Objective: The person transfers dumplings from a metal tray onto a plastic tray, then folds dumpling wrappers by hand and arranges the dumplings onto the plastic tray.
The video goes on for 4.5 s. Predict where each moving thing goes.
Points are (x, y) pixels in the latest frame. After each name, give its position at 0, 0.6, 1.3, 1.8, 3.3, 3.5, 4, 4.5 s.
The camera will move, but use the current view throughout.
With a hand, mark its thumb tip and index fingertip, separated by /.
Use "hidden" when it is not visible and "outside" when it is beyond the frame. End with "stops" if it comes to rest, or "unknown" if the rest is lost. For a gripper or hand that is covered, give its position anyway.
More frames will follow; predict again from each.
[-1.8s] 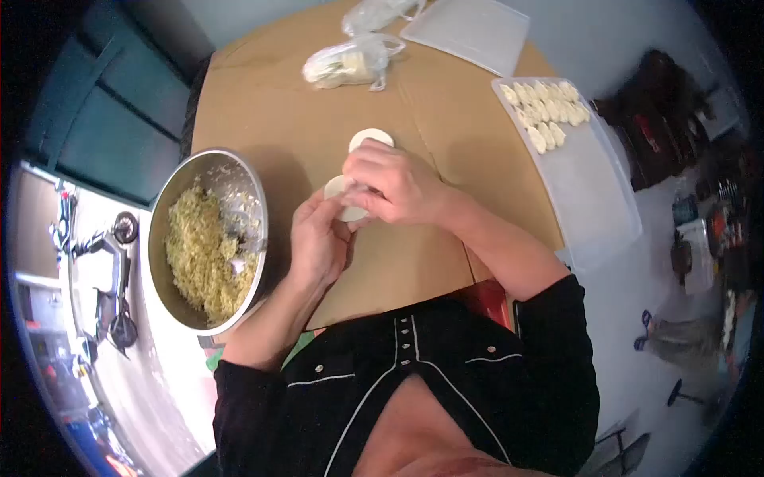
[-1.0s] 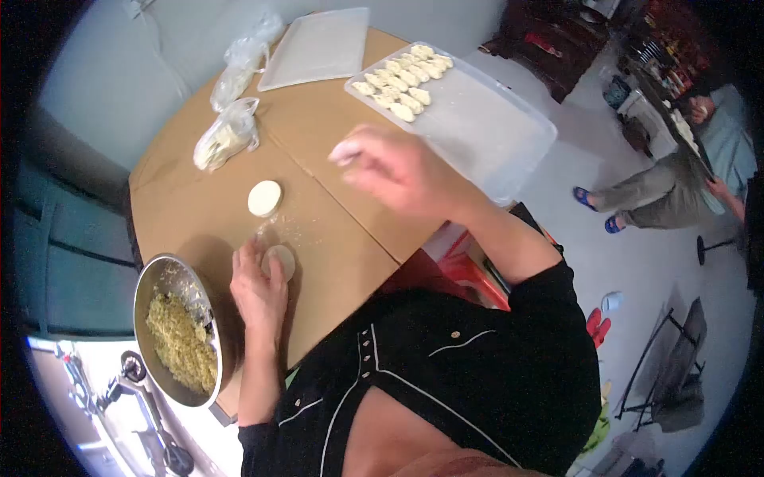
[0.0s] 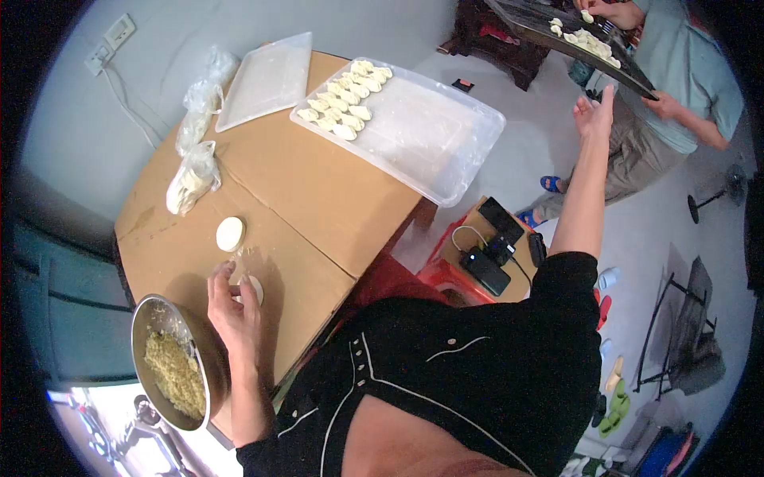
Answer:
left hand: (239, 278)/(231, 265) (240, 280)/(232, 266) (244, 279)/(238, 265) (370, 164)/(339, 136) (341, 59)/(314, 63) (345, 51)/(317, 54) (339, 65)/(318, 65) (340, 64)/(324, 65)
right hand: (607, 85)/(589, 99) (563, 53)/(551, 59) (522, 59)/(502, 72) (528, 86)/(506, 84) (533, 83)/(500, 63) (532, 80)/(500, 58) (529, 78)/(492, 51) (526, 62)/(501, 38)

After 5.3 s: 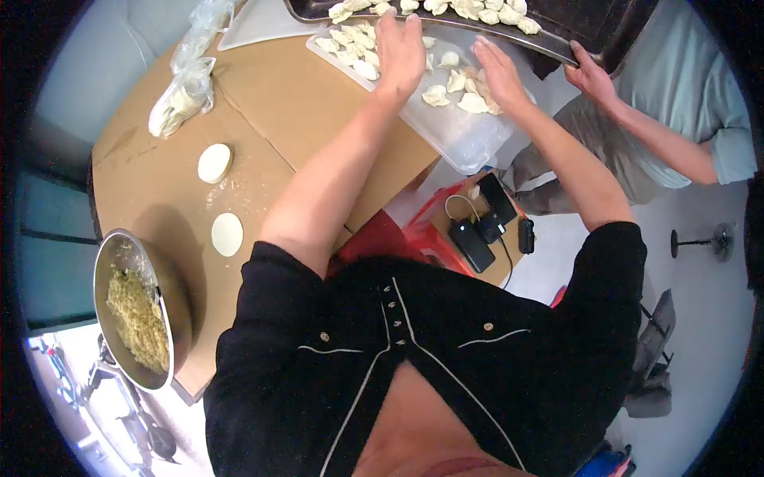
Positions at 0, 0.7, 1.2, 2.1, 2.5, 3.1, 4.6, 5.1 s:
left hand: (411, 18)/(391, 12) (393, 24)/(374, 15) outside outside (426, 12)/(438, 9) (315, 70)/(331, 63) (250, 174)/(266, 169) (245, 171)/(264, 168)
right hand: (477, 48)/(477, 40) (557, 85)/(556, 75) (530, 17)/(544, 15) outside outside/(457, 2) (444, 24)/(445, 25) (400, 27)/(404, 19) (392, 25)/(403, 21)

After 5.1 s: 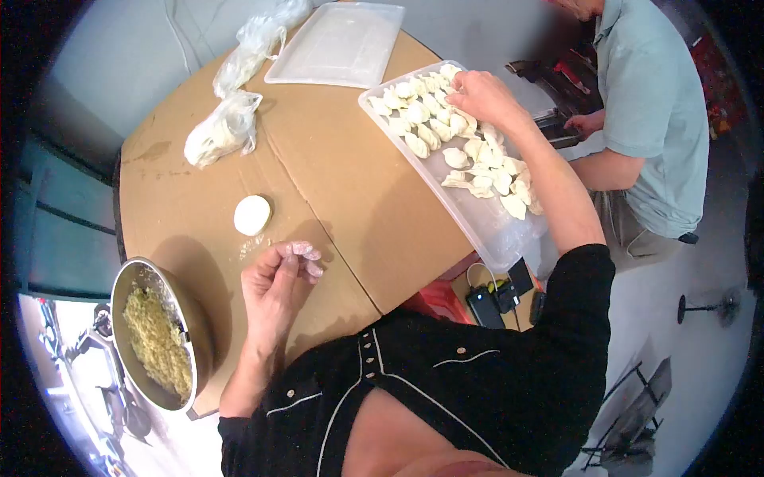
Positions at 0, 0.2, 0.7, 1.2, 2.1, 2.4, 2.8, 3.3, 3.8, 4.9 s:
pale folded dumpling: hidden hidden hidden hidden hidden hidden hidden hidden (412, 75) (422, 88)
left hand: (290, 252)/(308, 251) (287, 252)/(306, 249) (295, 251)/(312, 245) (406, 196)/(416, 181) (432, 201)/(436, 190) (439, 181)/(441, 168) (387, 91)/(371, 97) (384, 93)/(377, 93) (404, 66)/(405, 74) (415, 83)/(420, 85)
right hand: (450, 98)/(460, 94) (449, 102)/(458, 100) (407, 94)/(406, 86) (451, 90)/(454, 85) (487, 88)/(481, 84) (463, 101)/(460, 95) (463, 97)/(464, 95) (516, 85)/(514, 85) (539, 112)/(532, 114) (509, 93)/(515, 94)

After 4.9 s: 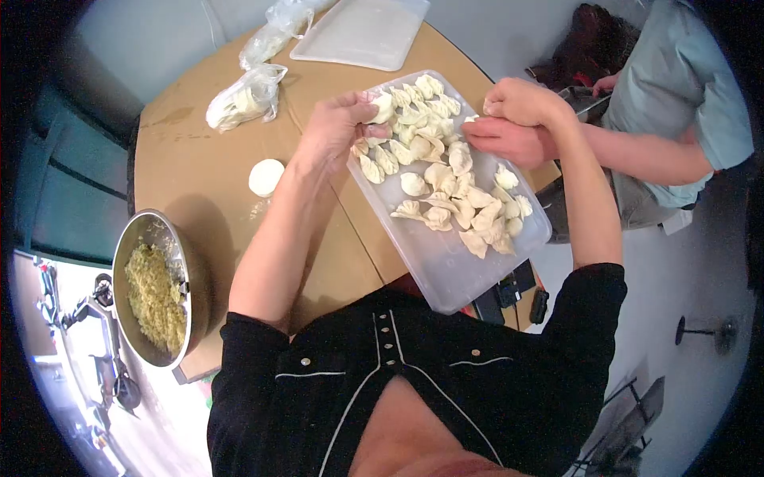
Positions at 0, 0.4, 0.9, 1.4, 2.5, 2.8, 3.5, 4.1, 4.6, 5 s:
pale folded dumpling: (381, 107) (375, 104) (368, 99) (361, 96) (344, 93) (334, 90) (327, 90) (314, 94) (308, 99) (316, 101)
beige pleated dumpling: hidden hidden hidden hidden (440, 220) (447, 261) stops
beige pleated dumpling: hidden hidden hidden hidden hidden hidden (448, 184) (407, 250) stops
left hand: (372, 104)/(380, 104) (365, 103)/(375, 102) (357, 96)/(365, 97) (351, 94)/(360, 94) (334, 89)/(342, 90) (322, 86)/(330, 86) (315, 88)/(324, 87) (302, 90)/(310, 90) (295, 96)/(306, 93) (305, 98)/(314, 96)
right hand: (490, 111)/(498, 113) (494, 123)/(498, 120) (472, 136)/(469, 123) (430, 121)/(427, 103) (441, 227)/(429, 210) (443, 144)/(445, 127) (453, 190)/(449, 177) (370, 114)/(375, 107) (363, 114)/(375, 104) (464, 145)/(478, 138)

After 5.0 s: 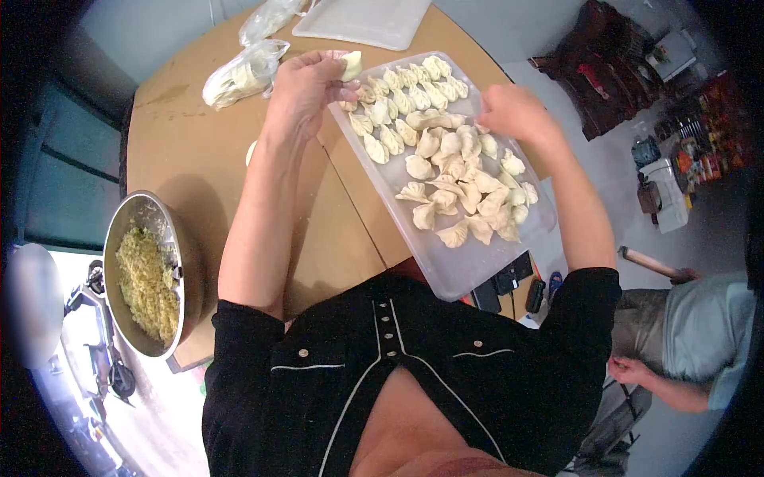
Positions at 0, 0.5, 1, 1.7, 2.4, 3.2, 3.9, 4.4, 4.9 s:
plump white dumpling: hidden hidden hidden hidden hidden (421, 178) (368, 223) stops
right hand: (481, 119)/(493, 113) (427, 125)/(412, 113) (441, 158)/(431, 143) (457, 158)/(454, 150) (429, 127)/(432, 120) (430, 190)/(429, 165) (392, 116)/(385, 102) (422, 95)/(430, 93) (431, 121)/(435, 114)

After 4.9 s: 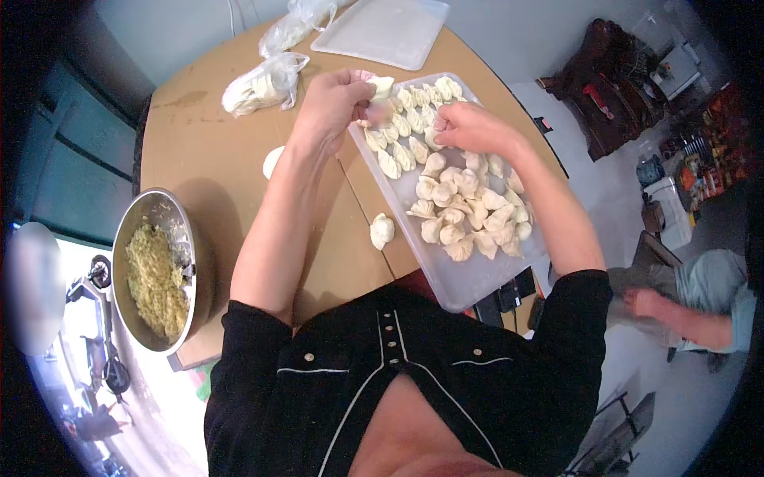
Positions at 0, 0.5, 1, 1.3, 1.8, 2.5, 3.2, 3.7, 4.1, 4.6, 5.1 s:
right hand: (442, 139)/(446, 133) (437, 143)/(441, 136) (446, 130)/(451, 131) (467, 126)/(475, 128) (468, 136)/(470, 134) (451, 134)/(460, 133) (448, 133)/(459, 133) (447, 140)/(454, 140) (490, 128)/(501, 133) (486, 135)/(493, 135) (460, 119)/(466, 122)

